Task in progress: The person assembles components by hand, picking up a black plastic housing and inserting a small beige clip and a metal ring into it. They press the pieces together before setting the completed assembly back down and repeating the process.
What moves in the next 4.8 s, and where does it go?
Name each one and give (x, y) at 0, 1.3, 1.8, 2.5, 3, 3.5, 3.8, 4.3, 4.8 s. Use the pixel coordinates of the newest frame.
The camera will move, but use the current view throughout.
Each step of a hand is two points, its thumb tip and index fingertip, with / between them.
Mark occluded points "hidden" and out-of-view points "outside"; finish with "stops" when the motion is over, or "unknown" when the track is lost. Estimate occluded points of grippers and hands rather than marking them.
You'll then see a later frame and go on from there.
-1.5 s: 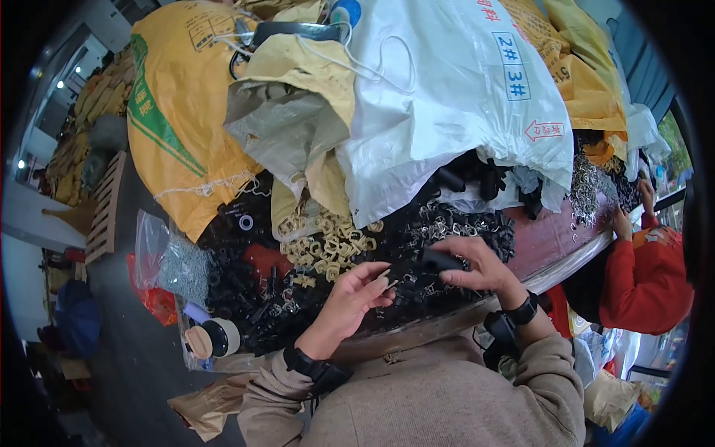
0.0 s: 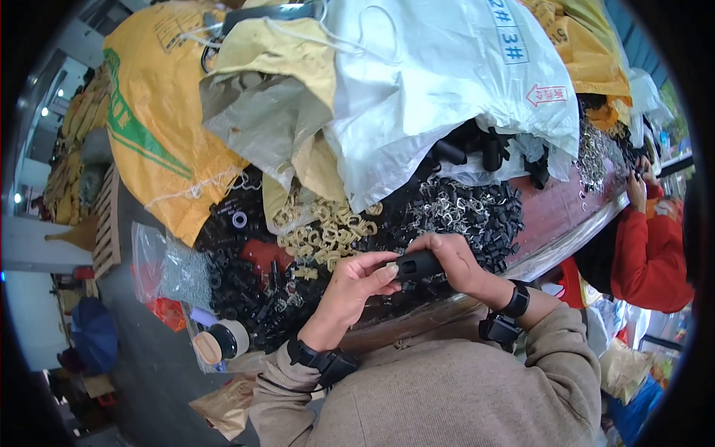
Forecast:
black plastic tubular housing: (419, 265) (552, 301) (545, 321) (545, 320) hidden hidden hidden hidden hidden
left hand: (393, 268)/(398, 256) (521, 267)/(511, 255) (563, 254)/(559, 256) (407, 232)/(405, 214) (247, 218)/(240, 214) (243, 234)/(236, 222) (243, 243)/(236, 231) (380, 270)/(373, 257) (393, 266)/(393, 249)
right hand: (435, 239)/(414, 248) (564, 316)/(537, 277) (563, 330)/(538, 305) (541, 323)/(545, 309) (498, 256)/(498, 250) (523, 234)/(538, 219) (482, 246)/(479, 233) (437, 255)/(435, 247) (424, 250)/(425, 244)

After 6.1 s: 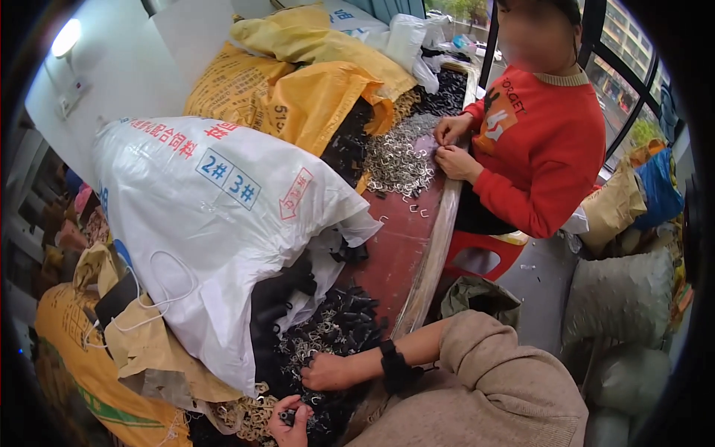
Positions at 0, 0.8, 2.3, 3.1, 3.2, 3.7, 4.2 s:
small black plastic housing: (289, 417) (300, 407) hidden (282, 400) (280, 403) (287, 401) hidden
left hand: (299, 406)/(296, 398) (311, 402)/(303, 394) (312, 394)/(305, 384) (293, 392)/(284, 384) (290, 393)/(281, 383) (298, 395)/(286, 384) (305, 402)/(301, 397)
right hand: (318, 382)/(314, 377) (318, 383)/(316, 378) (323, 385)/(328, 375) (305, 399)/(307, 393) (303, 399)/(304, 395) (305, 400)/(313, 402) (307, 399)/(316, 401)

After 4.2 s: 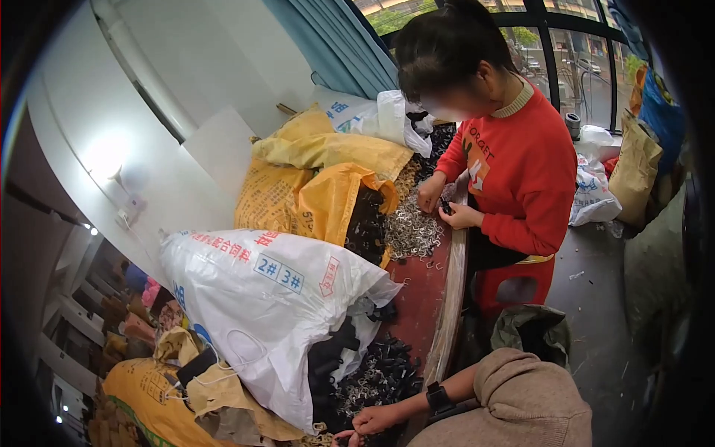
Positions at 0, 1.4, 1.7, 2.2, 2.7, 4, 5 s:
right hand: (358, 433)/(367, 435) (496, 240)/(495, 240) (473, 264)/(473, 262) (428, 315)/(426, 312) (426, 323)/(425, 321) stops

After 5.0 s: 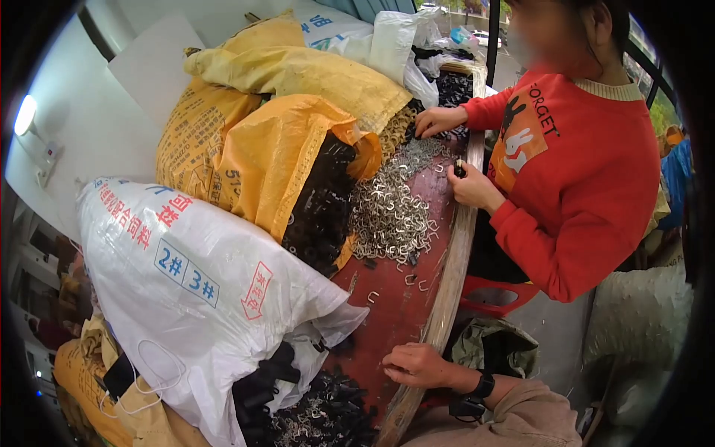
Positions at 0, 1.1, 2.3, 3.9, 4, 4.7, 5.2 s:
right hand: (390, 371)/(389, 365) (400, 370)/(395, 363) (383, 360)/(384, 353) outside outside outside outside

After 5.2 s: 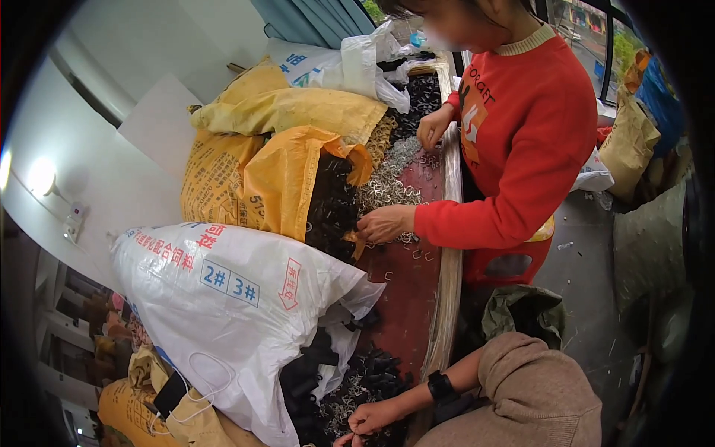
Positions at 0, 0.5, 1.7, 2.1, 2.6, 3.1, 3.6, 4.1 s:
small black plastic housing: hidden hidden outside outside (354, 444) outside outside outside
left hand: (355, 437)/(352, 436) (356, 440)/(354, 439) outside outside outside/(354, 438) outside/(374, 444) outside/(379, 446) outside
right hand: (357, 433)/(363, 434) (357, 437)/(365, 439) outside outside (362, 446)/(359, 445) outside outside (356, 407)/(352, 405)

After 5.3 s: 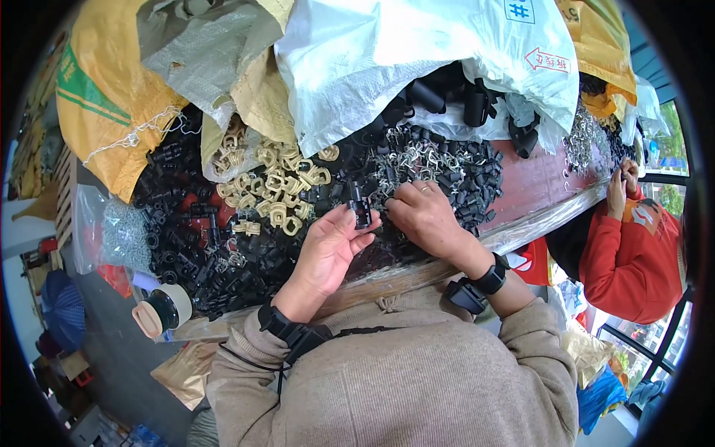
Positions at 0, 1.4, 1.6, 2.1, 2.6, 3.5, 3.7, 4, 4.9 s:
small black plastic housing: (360, 208) (357, 198) (355, 202) (351, 201) (354, 194) (399, 230) (397, 236) (394, 244) (246, 225)
U-shaped metal ring: hidden hidden hidden hidden (381, 201) (406, 238) (402, 250) (399, 259) hidden
left hand: (349, 214)/(364, 205) (342, 201)/(355, 191) (345, 207)/(357, 198) (342, 206)/(355, 193) (343, 200)/(354, 183) (386, 233)/(399, 227) (385, 241)/(398, 234) (385, 250)/(395, 243) (222, 246)/(245, 212)
right hand: (397, 214)/(394, 203) (377, 214)/(375, 205) (377, 210)/(372, 205) (379, 216)/(383, 208) (387, 208)/(389, 207) (417, 236)/(419, 236) (411, 246)/(418, 244) (411, 255)/(415, 255) (327, 239)/(328, 226)

